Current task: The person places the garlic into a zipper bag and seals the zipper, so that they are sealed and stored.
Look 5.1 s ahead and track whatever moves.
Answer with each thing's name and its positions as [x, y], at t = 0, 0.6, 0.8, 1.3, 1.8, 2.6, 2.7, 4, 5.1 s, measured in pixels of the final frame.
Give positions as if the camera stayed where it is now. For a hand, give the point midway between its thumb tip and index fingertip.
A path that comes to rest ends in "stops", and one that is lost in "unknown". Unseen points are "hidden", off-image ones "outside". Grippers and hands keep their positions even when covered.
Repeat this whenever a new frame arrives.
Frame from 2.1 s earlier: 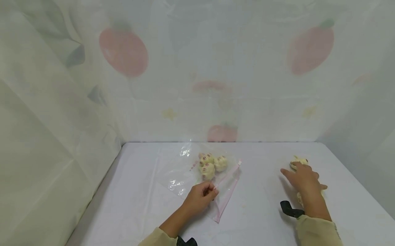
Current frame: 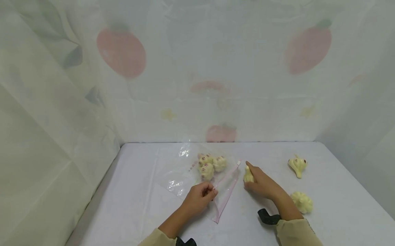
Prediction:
right hand: [243, 173] [240, 177] [241, 178] [241, 176] [238, 174] [240, 174] [239, 174] [237, 180] [242, 180]

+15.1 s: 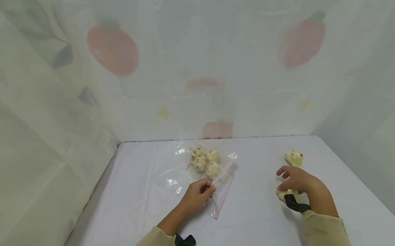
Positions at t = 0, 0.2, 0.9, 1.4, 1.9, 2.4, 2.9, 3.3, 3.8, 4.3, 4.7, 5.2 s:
garlic bulb: [286, 195] [277, 193] [275, 193] [269, 189] [259, 181] [255, 179] [255, 179] [250, 177] [244, 180] [242, 182] [241, 184] [231, 180]
right hand: [274, 183] [266, 183] [264, 183] [258, 186] [248, 181] [245, 177] [245, 175] [243, 177] [241, 181] [239, 180] [236, 184] [225, 181]

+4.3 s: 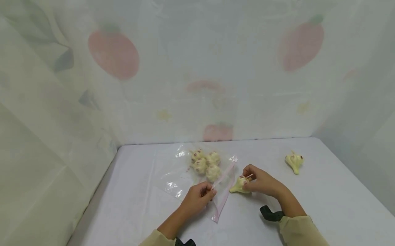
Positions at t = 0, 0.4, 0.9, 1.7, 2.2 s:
garlic bulb: [242, 184] [241, 186] [231, 183] [223, 185] hidden
right hand: [240, 183] [236, 187] [225, 183] [219, 187] unknown

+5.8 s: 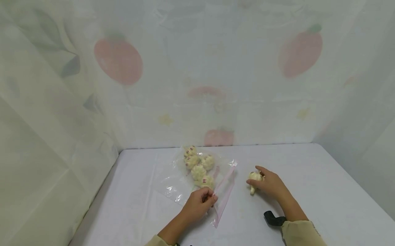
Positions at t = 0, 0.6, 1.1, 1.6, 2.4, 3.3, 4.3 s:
garlic bulb: [256, 179] [255, 174] [259, 172] [258, 173] [256, 181] [229, 186] [217, 172]
right hand: [248, 175] [248, 174] [254, 177] [257, 176] [250, 182] [224, 187] [218, 187]

